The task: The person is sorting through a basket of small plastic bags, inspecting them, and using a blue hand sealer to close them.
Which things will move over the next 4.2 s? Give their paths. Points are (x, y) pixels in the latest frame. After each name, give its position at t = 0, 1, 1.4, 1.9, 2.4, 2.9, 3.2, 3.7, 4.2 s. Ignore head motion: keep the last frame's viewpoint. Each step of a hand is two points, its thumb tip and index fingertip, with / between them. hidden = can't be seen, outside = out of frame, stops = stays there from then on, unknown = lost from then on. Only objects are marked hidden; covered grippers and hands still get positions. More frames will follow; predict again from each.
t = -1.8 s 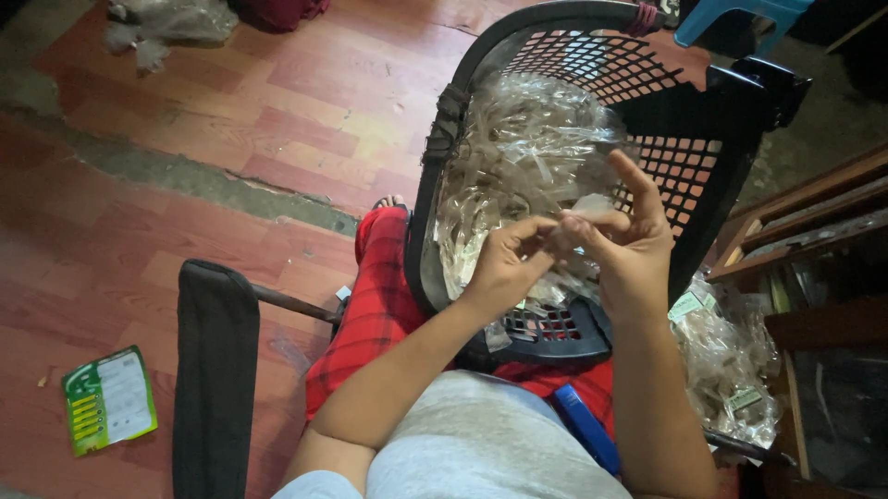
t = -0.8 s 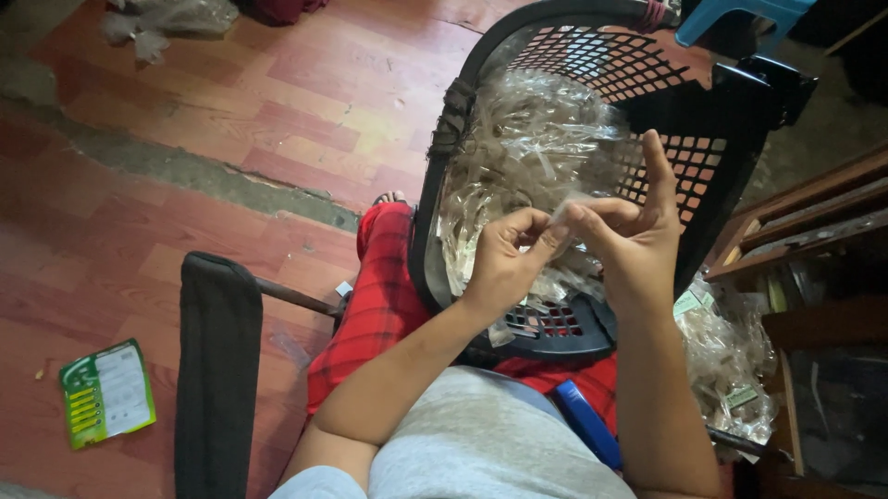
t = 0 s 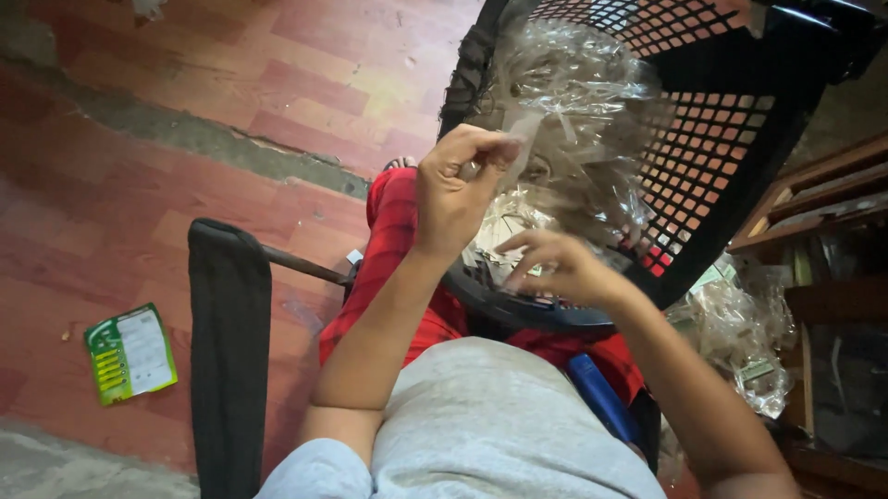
bunch of clear plastic bags: (515, 155) (553, 243) (590, 260) (572, 225) (564, 225) (570, 220) (540, 181) (551, 193) (587, 229)
left hand: (520, 150)/(521, 151) (566, 201)/(576, 205) (596, 282)/(601, 280) (565, 176)/(568, 174) (571, 194)/(573, 195) (582, 200)/(579, 195) (540, 175)/(543, 173) (537, 185)/(542, 180) (591, 221)/(599, 212)
right hand: (516, 289)/(512, 287) (597, 253)/(595, 251) (608, 181)/(593, 176) (563, 181)/(591, 158) (574, 171)/(582, 170) (577, 175)/(580, 179) (593, 168)/(604, 157) (598, 163)/(595, 165) (622, 120)/(627, 112)

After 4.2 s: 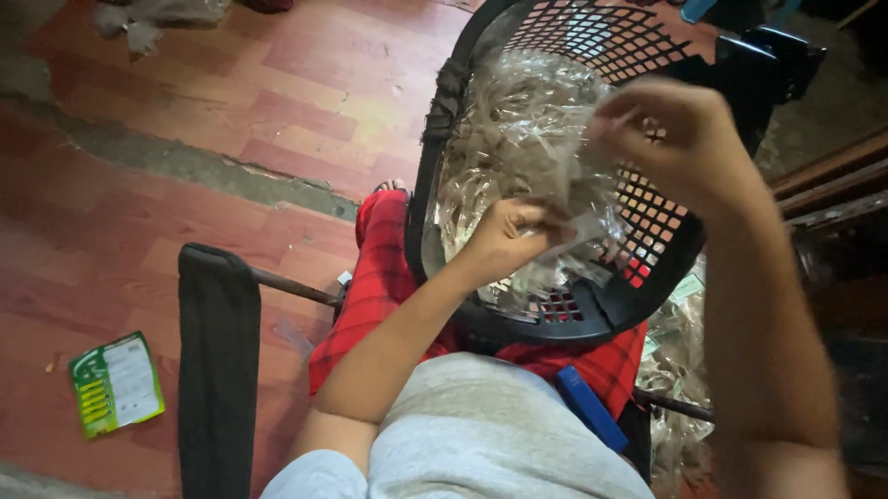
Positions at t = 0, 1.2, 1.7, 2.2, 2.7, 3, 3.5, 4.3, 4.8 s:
bunch of clear plastic bags: (566, 243) (536, 239) (536, 241) (569, 237) (578, 227) (562, 216) (544, 224) (570, 220) (660, 261)
left hand: (569, 235)/(577, 226) (528, 188)/(531, 185) (542, 204)/(548, 204) (556, 234)/(562, 237) (561, 252)/(560, 256) (542, 220)/(551, 217) (533, 207)/(543, 208) (567, 213)/(576, 206) (506, 248)/(500, 233)
right hand: (590, 140)/(595, 133) (547, 189)/(560, 170) (548, 193)/(553, 191) (592, 163)/(592, 164) (581, 162)/(584, 156) (634, 159)/(640, 165) (536, 197)/(542, 189) (572, 199)/(569, 190) (745, 193)/(735, 202)

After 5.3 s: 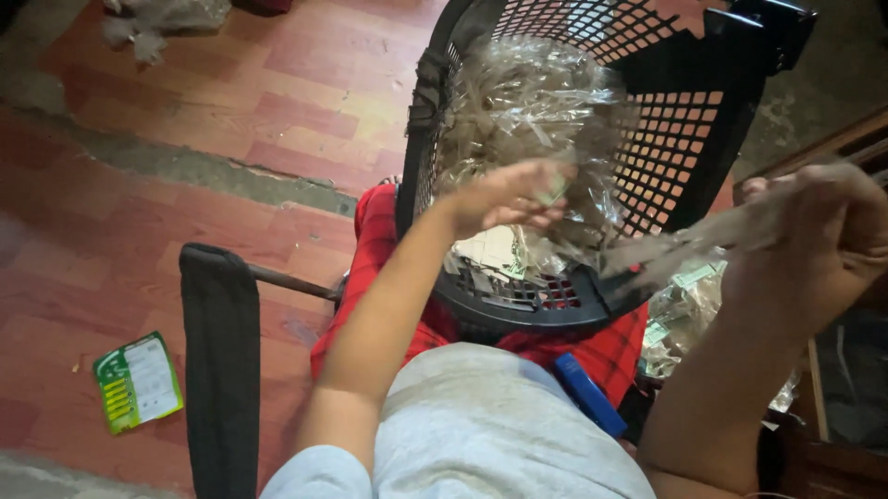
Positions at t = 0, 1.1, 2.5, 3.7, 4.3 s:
blue hand stapler: (591, 394) (591, 394) (591, 394) (635, 133) (618, 161)
bunch of clear plastic bags: (701, 238) (571, 244) (558, 234) (552, 239) (554, 250)
left hand: (546, 192)/(568, 178) (553, 182)/(549, 172) (565, 197)/(559, 195) (556, 198)/(543, 205) (564, 204)/(547, 212)
right hand: (816, 190)/(796, 187) (592, 178)/(586, 181) (571, 183)/(579, 193) (642, 109)/(602, 117) (702, 133)/(608, 152)

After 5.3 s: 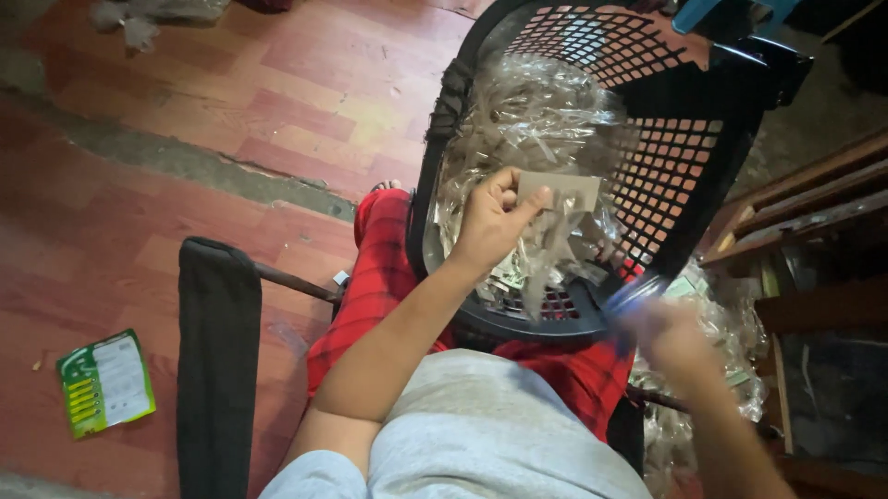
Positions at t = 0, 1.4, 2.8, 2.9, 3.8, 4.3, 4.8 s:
blue hand stapler: (631, 305) (594, 414) stops
pale green label card: (558, 191) (557, 376) stops
bunch of clear plastic bags: (548, 256) (531, 318) stops
bunch of clear plastic bags: hidden (551, 134) (545, 159) (547, 159) (544, 170) (545, 178) (553, 187)
left hand: (549, 191)/(541, 190) (511, 191)/(512, 185) (548, 178)/(575, 219) (544, 178)/(574, 209) (567, 207)/(560, 173) (561, 199)/(560, 198) (540, 196)/(538, 196)
right hand: (625, 296)/(626, 290) (563, 118)/(563, 109) (571, 161)/(575, 158) (576, 162)/(578, 161) (553, 179)/(639, 107) (557, 175)/(651, 109) (573, 164)/(577, 163)

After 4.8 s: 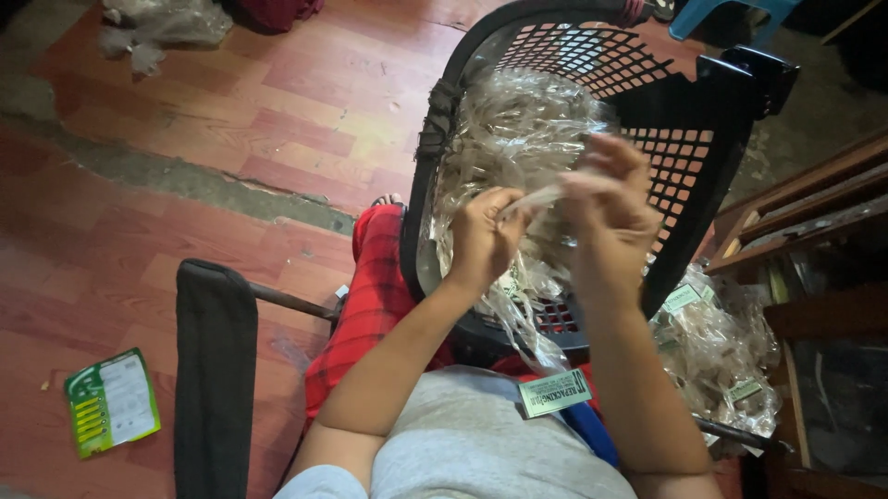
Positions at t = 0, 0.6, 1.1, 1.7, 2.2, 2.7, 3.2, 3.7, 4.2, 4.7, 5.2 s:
bunch of clear plastic bags: (544, 201) (529, 215) (535, 213) (494, 178) (531, 201) (570, 222) (523, 199) (529, 207) (533, 207) (494, 180) (500, 181)
left hand: (533, 209)/(531, 209) (544, 194)/(542, 196) (536, 192)/(539, 195) (493, 176)/(496, 172) (516, 207)/(524, 202) (560, 238)/(567, 218) (522, 200)/(531, 194) (531, 197)/(541, 196) (538, 195)/(538, 194) (492, 175)/(493, 176) (500, 180)/(499, 179)
right hand: (561, 179)/(565, 178) (526, 186)/(546, 157) (542, 174)/(543, 176) (547, 176)/(547, 162) (576, 154)/(573, 152) (595, 136)/(594, 106) (576, 147)/(585, 148) (520, 172)/(529, 168) (528, 172)/(529, 178) (544, 182)/(552, 166) (536, 179)/(538, 172)

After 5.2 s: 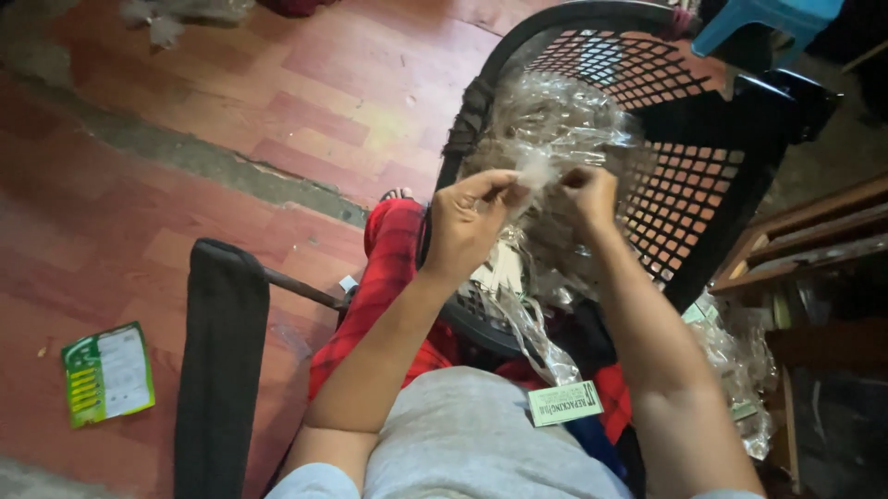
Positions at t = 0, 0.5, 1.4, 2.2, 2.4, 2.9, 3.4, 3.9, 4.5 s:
pale green label card: (565, 403) (565, 403) (565, 403) (565, 403) (565, 403) (565, 403) (593, 360) (586, 203) (583, 206)
bunch of clear plastic bags: (538, 342) (538, 342) (538, 342) (538, 342) (538, 342) (538, 342) (548, 310) (560, 271) (558, 270)
bunch of clear plastic bags: (531, 187) (555, 200) (530, 186) (554, 209) (558, 210) (609, 235) (769, 298) (591, 259) (581, 258)
left hand: (533, 186)/(531, 185) (533, 200)/(543, 191) (534, 181)/(534, 183) (554, 192)/(560, 199) (557, 193)/(556, 199) (579, 280)/(581, 272) (557, 345)/(577, 345) (572, 207)/(572, 224) (589, 220)/(585, 224)
right hand: (554, 186)/(557, 179) (624, 142)/(639, 84) (583, 156)/(589, 160) (558, 175)/(560, 176) (562, 177)/(557, 181) (623, 207)/(620, 216) outside/(867, 237) (611, 222)/(627, 210) (579, 216)/(645, 179)

